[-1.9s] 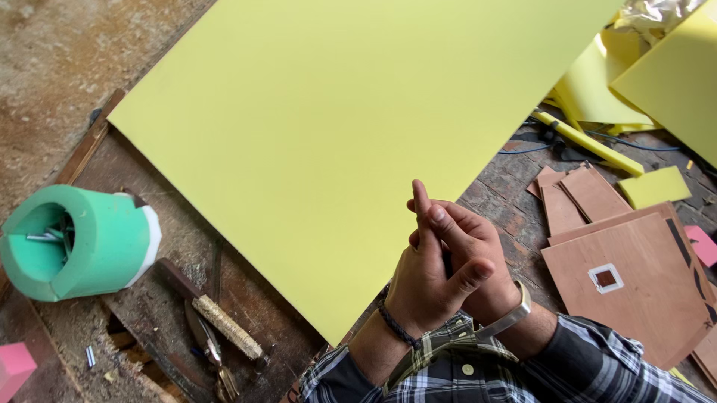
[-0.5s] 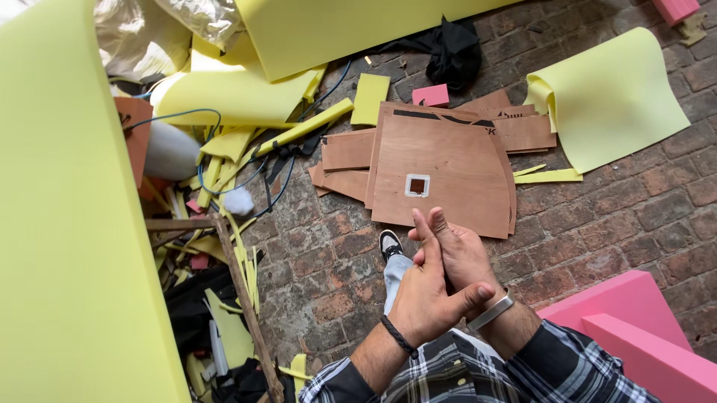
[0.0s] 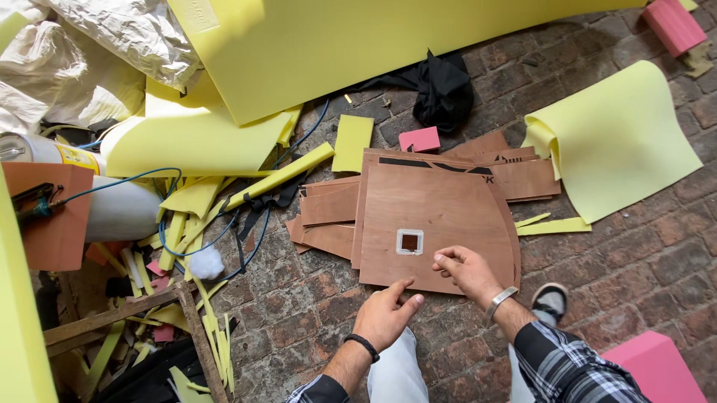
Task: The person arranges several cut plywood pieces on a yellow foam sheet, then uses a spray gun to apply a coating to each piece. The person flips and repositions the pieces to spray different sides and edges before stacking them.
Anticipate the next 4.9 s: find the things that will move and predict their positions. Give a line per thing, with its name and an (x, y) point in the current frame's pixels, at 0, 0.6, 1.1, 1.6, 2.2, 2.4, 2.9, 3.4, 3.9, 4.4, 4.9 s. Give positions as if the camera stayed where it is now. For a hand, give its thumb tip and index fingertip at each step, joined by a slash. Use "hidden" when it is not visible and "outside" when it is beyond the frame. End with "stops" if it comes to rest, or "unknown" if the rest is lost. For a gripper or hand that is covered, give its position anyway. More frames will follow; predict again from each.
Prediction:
plywood piece printed ZEZ: hidden hidden hidden (394, 202) (370, 253) (260, 233) outside (53, 251) (52, 234) outside outside
plywood piece printed US GOLD with stripes: (435, 224) (435, 224) (421, 214) (383, 245) hidden hidden hidden hidden hidden hidden hidden
left hand: (420, 298)/(410, 279) (428, 264)/(423, 264) (432, 247)/(432, 248) (443, 214)/(444, 233) (420, 291)/(411, 287) (303, 282)/(293, 270) (121, 309)/(140, 299) (119, 377)/outside (123, 394)/outside outside outside
right hand: (436, 256)/(434, 257) (459, 167)/(467, 149) (461, 157)/(468, 135) (461, 246)/(447, 226) (434, 303)/(410, 273) (357, 284)/(324, 253) (140, 269)/(94, 270) (159, 217)/(151, 180) (143, 173)/(164, 171) outside outside

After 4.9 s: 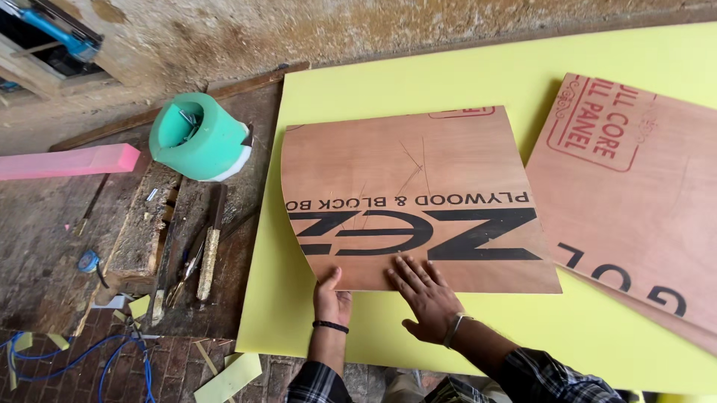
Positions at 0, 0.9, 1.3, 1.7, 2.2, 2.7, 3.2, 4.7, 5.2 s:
plywood piece printed ZEZ: (412, 201) (411, 225) stops
plywood piece with red FULL CORE stamp: (639, 201) (677, 210) outside outside outside outside outside (545, 180) (439, 130)
left hand: (338, 268)/(334, 262) (395, 259)/(384, 242) (547, 232)/(513, 213) (634, 331)/(625, 306) (449, 290)/(445, 283) (458, 283)/(457, 279) (601, 310)/(580, 288) (422, 238)/(420, 243) (329, 189)/(320, 189)
right hand: (402, 321)/(389, 266) (619, 276)/(594, 288) (618, 282)/(602, 290) outside (626, 350)/(684, 316) (623, 306)/(629, 284) (652, 331)/(687, 307) (562, 264)/(552, 262) (445, 234)/(446, 237)

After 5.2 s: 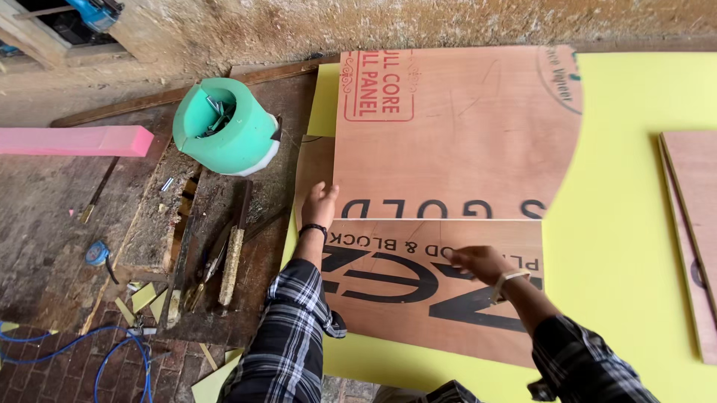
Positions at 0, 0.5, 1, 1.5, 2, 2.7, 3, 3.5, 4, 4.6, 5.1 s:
plywood piece printed ZEZ: (426, 274) (418, 240) (428, 334) (322, 298) (462, 281) (478, 281) (476, 276) (466, 286) (477, 290) (490, 291) (495, 297)
plywood piece with red FULL CORE stamp: (454, 134) (472, 118) (472, 118) (472, 118) (472, 118) (472, 118) (472, 118) (472, 118) (472, 118) (472, 118) (480, 128)
left hand: (335, 193)/(325, 192) (316, 226)/(307, 235) (285, 309)/(294, 316) (148, 287)/(153, 302) unknown
right hand: (459, 250)/(458, 252) (526, 283)/(561, 280) (551, 376)/(564, 375) (452, 394)/(456, 381) (454, 366)/(446, 344) (518, 332)/(514, 327) (542, 282)/(594, 264) (558, 275)/(605, 278) (567, 246)/(588, 242) (554, 224)/(576, 216) (581, 182)/(570, 196)

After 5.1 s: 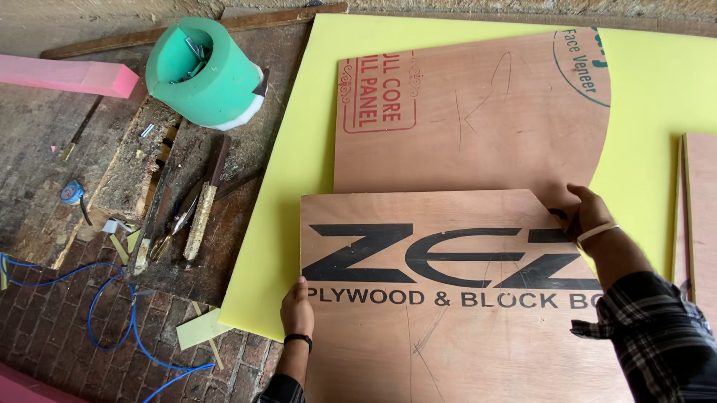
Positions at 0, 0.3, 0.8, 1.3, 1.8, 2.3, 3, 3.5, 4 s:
plywood piece printed ZEZ: (454, 302) (463, 306) (466, 311) (450, 373) outside outside outside (628, 377) outside
plywood piece with red FULL CORE stamp: (470, 118) (482, 110) (472, 87) (477, 218) (466, 294) (478, 304) (590, 322) (636, 246) outside
plywood piece printed US GOLD with stripes: (681, 252) (681, 252) (681, 252) (681, 252) (681, 252) outside outside outside (591, 304)
plain plywood piece: (704, 213) (704, 213) (704, 213) (704, 213) (704, 213) outside outside outside outside
left hand: (301, 277)/(304, 280) (299, 282)/(306, 289) (299, 287)/(306, 293) (300, 259)/(321, 262) (329, 264)/(322, 262) (314, 256)/(287, 264) (373, 270)/(379, 271) (551, 206)/(536, 212) (572, 294)/(544, 274)
right hand: (573, 187)/(558, 201) (597, 135)/(591, 146) (604, 87)/(597, 105) (583, 281)/(578, 299) (712, 364)/(709, 372) outside outside outside (641, 390)/(607, 392)

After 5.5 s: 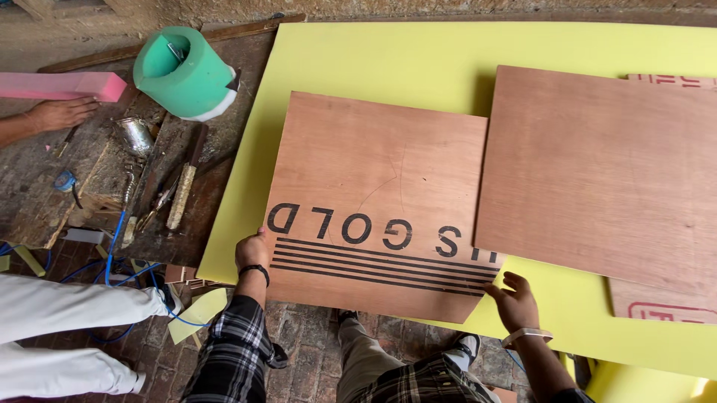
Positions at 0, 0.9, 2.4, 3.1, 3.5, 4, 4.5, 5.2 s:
plywood piece printed US GOLD with stripes: (381, 207) (303, 185) (215, 189) stops
metal spray gun with blue hose: (134, 151) (134, 151) (142, 151) (189, 150) (266, 129) (312, 106) (450, 129) (382, 262)
left hand: (264, 229)/(265, 238) (238, 236)/(231, 231) (168, 177)/(162, 181) (198, 216)/(199, 203) (234, 317)/(235, 325) (236, 292)/(235, 292) (279, 290)/(280, 287) (229, 325)/(237, 312)
right hand: (489, 284)/(511, 273) (409, 246)/(432, 237) (205, 250)/(211, 246) (199, 197)/(229, 177) (270, 171)/(282, 163) (311, 148)/(319, 146) (424, 162)/(433, 163) (371, 285)/(381, 284)

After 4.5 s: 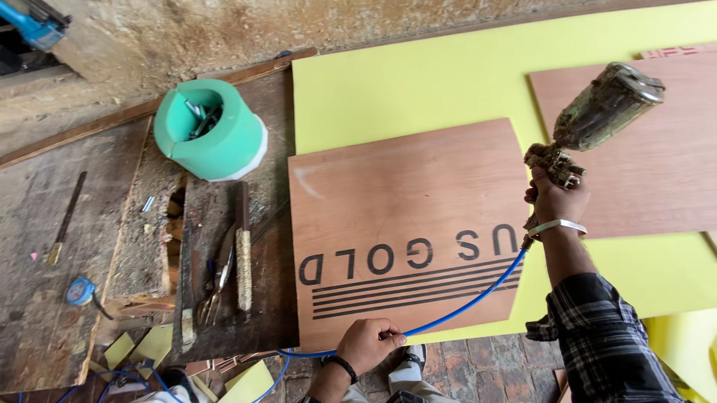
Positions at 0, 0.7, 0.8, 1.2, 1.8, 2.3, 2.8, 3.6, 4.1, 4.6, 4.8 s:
metal spray gun with blue hose: (585, 129) (547, 281) (527, 293) (383, 286) (398, 227) (434, 208) (451, 241) (578, 197) (560, 278) (394, 286) (365, 236)
left hand: (405, 340)/(398, 336) (357, 397)/(356, 379) outside/(348, 383) outside/(316, 385) (312, 393)/(305, 372) (327, 382)/(319, 361) (352, 392)/(345, 365) (378, 371)/(370, 353) (374, 389)/(371, 361) outside/(324, 375) (293, 397)/(288, 371)
right hand: (537, 167)/(545, 167) (510, 307)/(517, 303) (493, 321)/(500, 316) (390, 331)/(395, 309) (395, 279)/(401, 265) (413, 260)/(422, 245) (442, 288)/(450, 271) (524, 239)/(541, 225) (518, 312)/(532, 297) (400, 333)/(409, 305) (363, 289)/(378, 261)

